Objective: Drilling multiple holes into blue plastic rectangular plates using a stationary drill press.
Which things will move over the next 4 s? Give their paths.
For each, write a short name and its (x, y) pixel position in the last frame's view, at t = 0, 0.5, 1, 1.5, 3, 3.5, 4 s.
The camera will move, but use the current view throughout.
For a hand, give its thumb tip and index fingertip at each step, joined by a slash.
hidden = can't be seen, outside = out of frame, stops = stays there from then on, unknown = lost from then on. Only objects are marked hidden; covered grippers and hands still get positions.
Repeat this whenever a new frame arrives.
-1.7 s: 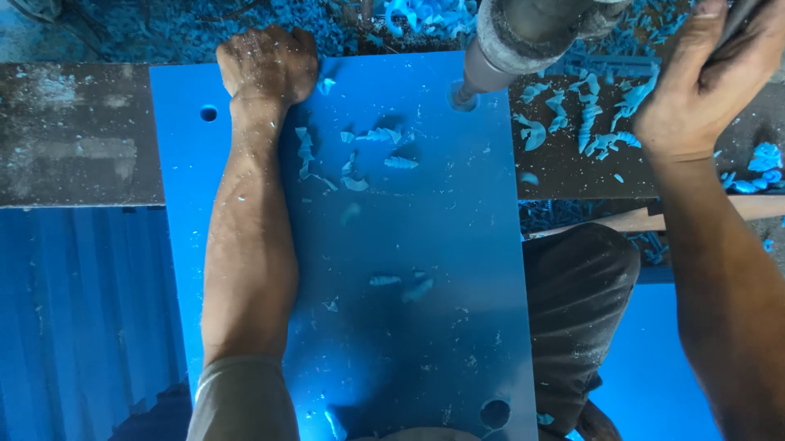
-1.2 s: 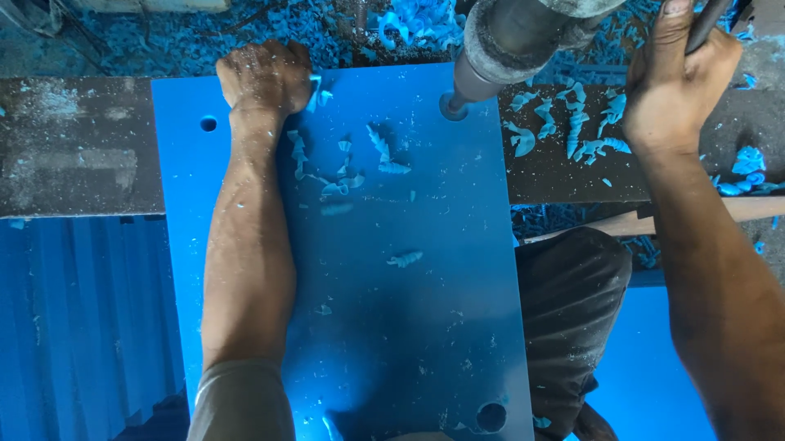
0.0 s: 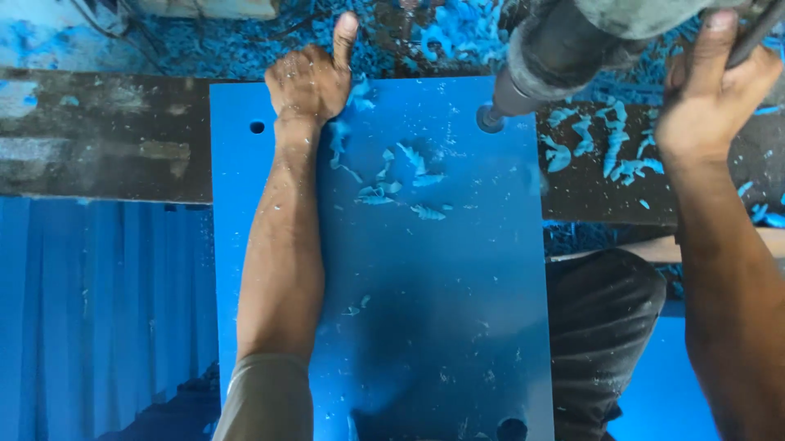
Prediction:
metal drill press feed lever: (753, 34) (754, 32) (748, 22) (753, 22) (735, 17) (731, 12) (723, 7)
left hand: (348, 29)/(317, 67) (352, 28)/(319, 72) (365, 39)/(318, 80) (374, 61)/(322, 90) (381, 67)/(326, 89) (381, 69)/(325, 97) (382, 68)/(324, 97)
right hand: (718, 26)/(698, 80) (713, 21)/(693, 80) (714, 7)/(683, 69) (717, 11)/(688, 70) (702, 1)/(670, 43) outside/(684, 7) outside

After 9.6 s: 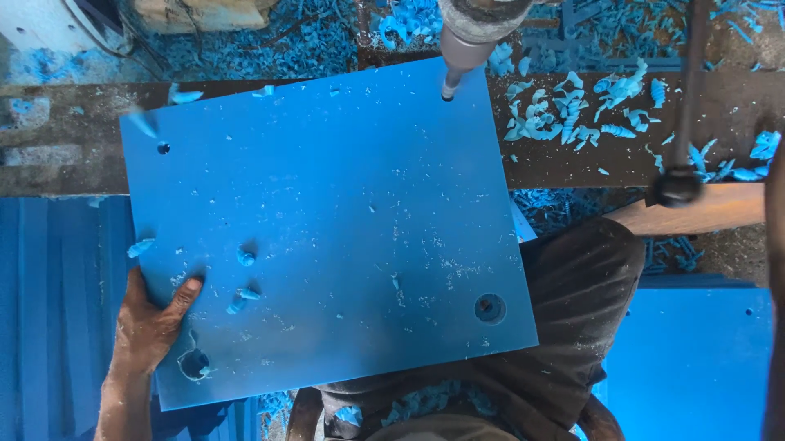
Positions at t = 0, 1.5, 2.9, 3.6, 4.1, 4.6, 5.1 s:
metal drill press feed lever: (687, 104) outside outside outside outside outside outside
left hand: (198, 285)/(155, 258) (328, 48)/(319, 61) (326, 51)/(319, 62) (328, 52)/(323, 62) (332, 49)/(329, 50) (335, 46)/(334, 53) (329, 44)/(326, 63)

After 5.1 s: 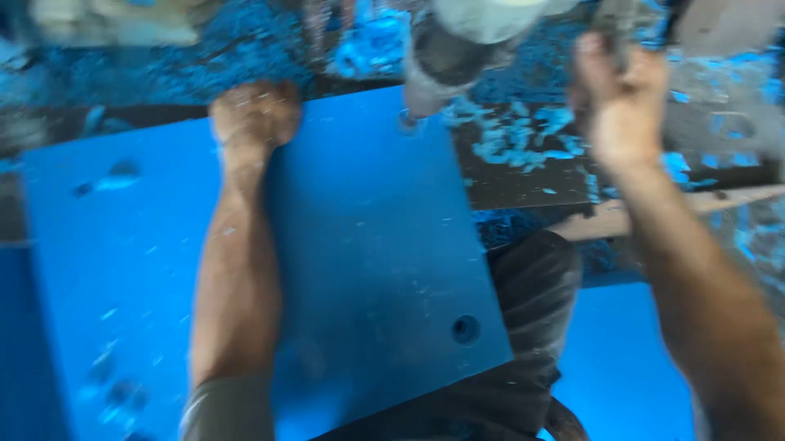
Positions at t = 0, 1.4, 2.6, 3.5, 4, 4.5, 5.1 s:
blue plastic plate with corner holes: (264, 269) (267, 258) (268, 308) (272, 301) (270, 301) (276, 311) (271, 308)
metal drill press feed lever: (619, 34) (514, 55) (584, 43) (587, 37) (601, 33) (596, 38) (596, 31)
left hand: (271, 93)/(268, 111) (360, 79)/(351, 91) (261, 128)/(264, 134) (267, 125)/(266, 132) (268, 119)/(265, 133) (270, 117)/(264, 137) (266, 122)/(267, 133)
right hand: (582, 48)/(585, 86) (494, 85)/(479, 93) (546, 53)/(550, 96) (558, 42)/(551, 69) (565, 33)/(556, 70) (563, 39)/(559, 72) (562, 34)/(559, 60)

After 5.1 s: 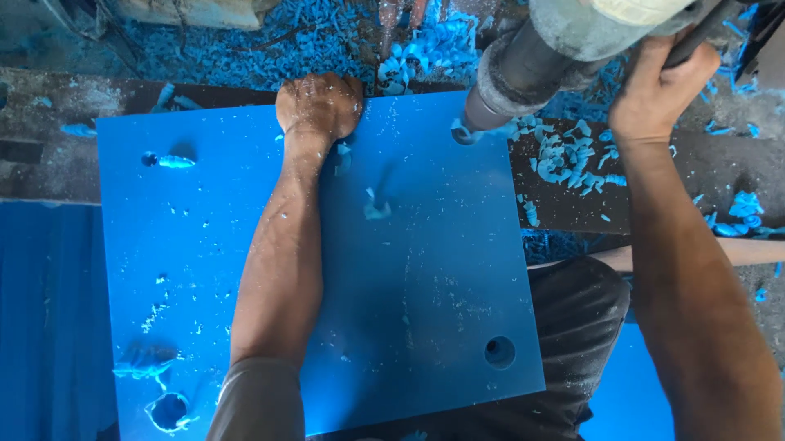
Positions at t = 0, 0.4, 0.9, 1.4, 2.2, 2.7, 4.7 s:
blue plastic plate with corner holes: (319, 263) (318, 264) (317, 269) (318, 269) (317, 271) (316, 279) (282, 277)
metal drill press feed lever: (695, 37) (699, 42) (695, 46) (690, 48) (675, 43) (687, 53) (668, 136)
left hand: (347, 86)/(343, 99) (353, 91)/(350, 97) (353, 91)/(347, 100) (357, 88)/(347, 103) (352, 101)/(349, 102) (352, 93)/(340, 112) outside
right hand: (659, 35)/(648, 64) (659, 38)/(649, 63) (661, 51)/(675, 41) (651, 48)/(674, 34) (632, 38)/(656, 20) (623, 48)/(705, 26) unknown

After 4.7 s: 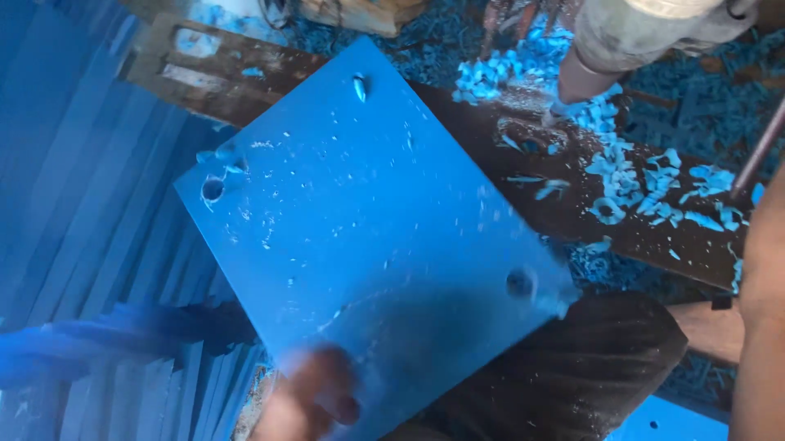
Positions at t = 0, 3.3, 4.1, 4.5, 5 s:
blue plastic plate with corner holes: (362, 245) (405, 289) stops
metal drill press feed lever: (761, 149) outside outside outside outside
left hand: (338, 409)/(312, 381) (432, 102)/(418, 114) stops

